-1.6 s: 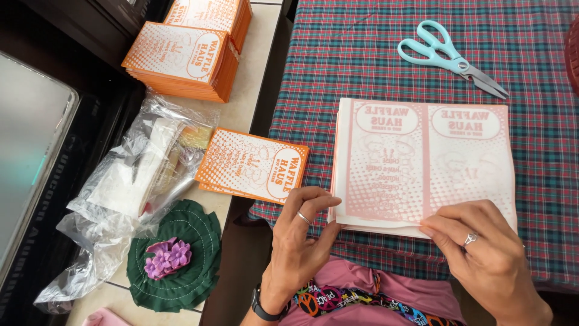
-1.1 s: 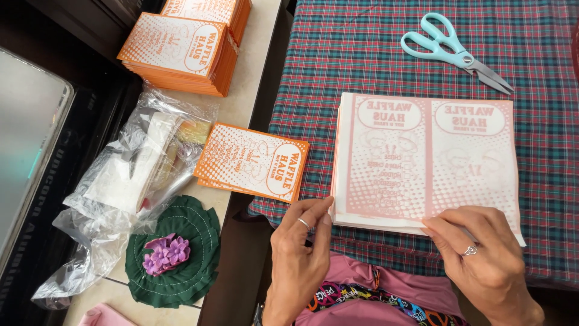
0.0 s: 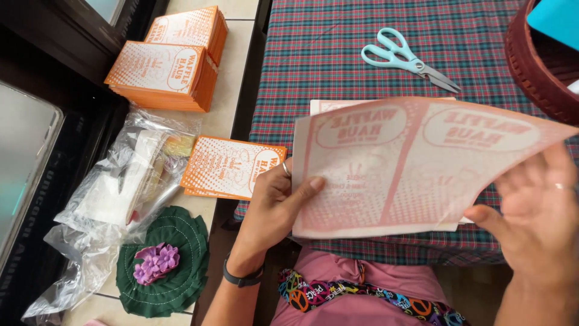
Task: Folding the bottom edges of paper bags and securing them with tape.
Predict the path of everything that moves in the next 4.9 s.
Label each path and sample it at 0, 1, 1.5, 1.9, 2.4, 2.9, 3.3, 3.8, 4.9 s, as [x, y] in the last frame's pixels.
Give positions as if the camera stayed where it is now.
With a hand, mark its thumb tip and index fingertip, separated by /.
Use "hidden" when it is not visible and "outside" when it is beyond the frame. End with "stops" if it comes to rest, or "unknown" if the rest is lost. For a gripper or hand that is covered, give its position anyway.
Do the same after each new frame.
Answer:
white Waffle Haus printed paper bag sheet: [409, 163] [411, 155] [408, 146] [399, 145] [395, 144] [389, 146] [391, 151] stops
left hand: [320, 180]/[324, 175] [336, 163]/[336, 150] [336, 161]/[339, 157] [366, 203]/[353, 180] [359, 201]/[366, 196] [357, 199]/[365, 194] [362, 205]/[368, 198] [331, 202]/[330, 196] [323, 212]/[317, 194]
right hand: [473, 213]/[542, 125] [459, 174]/[472, 174] [466, 174]/[483, 165] [460, 169]/[473, 162] [458, 170]/[466, 161] [445, 195]/[442, 201] [388, 202]/[389, 199] [386, 203]/[388, 201] [388, 211]/[388, 205]

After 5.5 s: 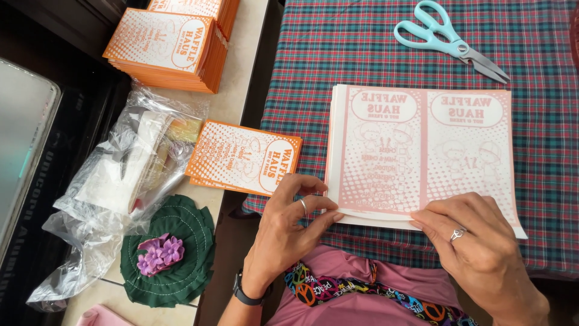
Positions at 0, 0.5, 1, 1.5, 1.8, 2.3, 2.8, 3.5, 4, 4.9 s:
left hand: [339, 212]/[334, 207] [338, 199]/[330, 201] [338, 198]/[323, 205] [338, 198]/[326, 204] [339, 197]/[326, 205] [338, 198]/[327, 205] [334, 200]/[313, 188] [346, 236]/[351, 221] [357, 240]/[380, 213] [368, 238]/[414, 212]
right hand: [414, 221]/[415, 216] [414, 216]/[419, 215] [416, 214]/[415, 208] [413, 212]/[412, 206] [413, 211]/[412, 207] [413, 212]/[413, 207] [413, 213]/[413, 209] [410, 215]/[411, 211] [410, 216]/[412, 211] [431, 218]/[434, 212]

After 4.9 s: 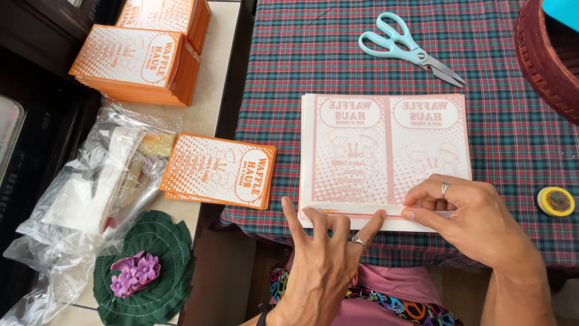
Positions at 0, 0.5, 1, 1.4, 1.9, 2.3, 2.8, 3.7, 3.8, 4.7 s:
small yellow tape roll: [555, 201] [555, 201] [555, 201] [555, 201] [555, 201] [557, 196] [421, 213] [424, 214] [451, 213] [382, 215]
left hand: [346, 237]/[387, 208] [346, 230]/[400, 209] [349, 228]/[402, 208] [349, 227]/[405, 204] [345, 223]/[405, 204] [348, 224]/[407, 203] [357, 227]/[405, 200] [356, 229]/[402, 201] [353, 227]/[403, 203] [346, 236]/[351, 208]
right hand: [406, 214]/[408, 208] [426, 216]/[431, 213] [424, 212]/[433, 210] [435, 214]/[440, 206] [478, 205]/[477, 196] [536, 194]/[546, 186] [403, 225]/[409, 209] [408, 221]/[415, 207] [435, 220]/[444, 206] [370, 230]/[379, 198]

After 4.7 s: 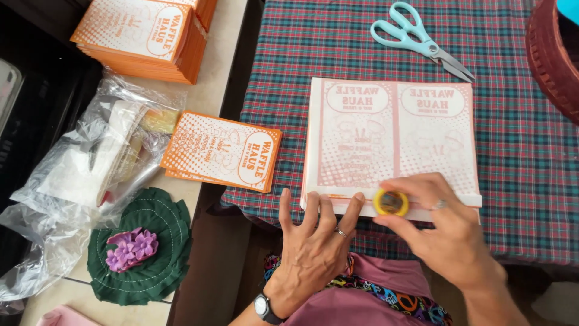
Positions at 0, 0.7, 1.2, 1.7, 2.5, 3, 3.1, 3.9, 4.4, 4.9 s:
white Waffle Haus printed paper bag sheet: [395, 140] [401, 140] [402, 140] [401, 140] [405, 139] [405, 138] [402, 137] [403, 138] [405, 135] [407, 135]
small yellow tape roll: [391, 202] [403, 197] [361, 199] [360, 198] [357, 195] [353, 189] [316, 186] [379, 190] [359, 186] [387, 194]
left hand: [350, 224]/[359, 195] [355, 224]/[360, 197] [358, 242]/[350, 188] [377, 219]/[368, 198] [371, 208]/[359, 195] [368, 201]/[356, 190] [331, 193]/[319, 186] [392, 204]/[383, 189] [367, 199]/[362, 188] [369, 216]/[355, 191]
right hand: [376, 218]/[389, 185] [390, 211]/[400, 183] [347, 213]/[358, 182] [391, 209]/[388, 198] [397, 207]/[391, 200] [396, 208]/[390, 199] [393, 205]/[388, 198] [399, 205]/[393, 200] [400, 210]/[396, 190] [369, 199]/[385, 194]

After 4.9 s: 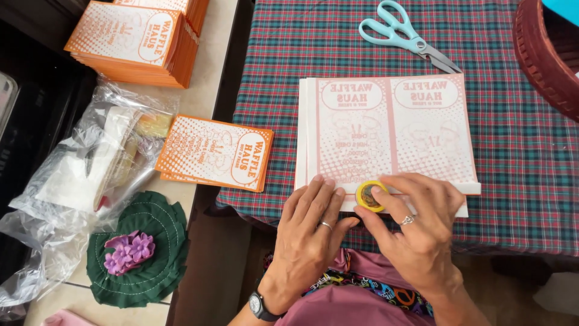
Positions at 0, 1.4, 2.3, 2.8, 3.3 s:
white Waffle Haus printed paper bag sheet: [393, 136] [383, 134] [374, 129] [378, 136] [373, 124]
small yellow tape roll: [372, 196] [510, 194] [521, 205] stops
left hand: [357, 218]/[343, 193] [312, 189]/[327, 191] [345, 193]/[343, 217] [334, 198]/[339, 191] [371, 195]/[371, 211]
right hand: [357, 200]/[373, 195] [502, 197]/[508, 193] [375, 185]/[367, 183] [421, 175]/[416, 177] [437, 194]/[433, 194]

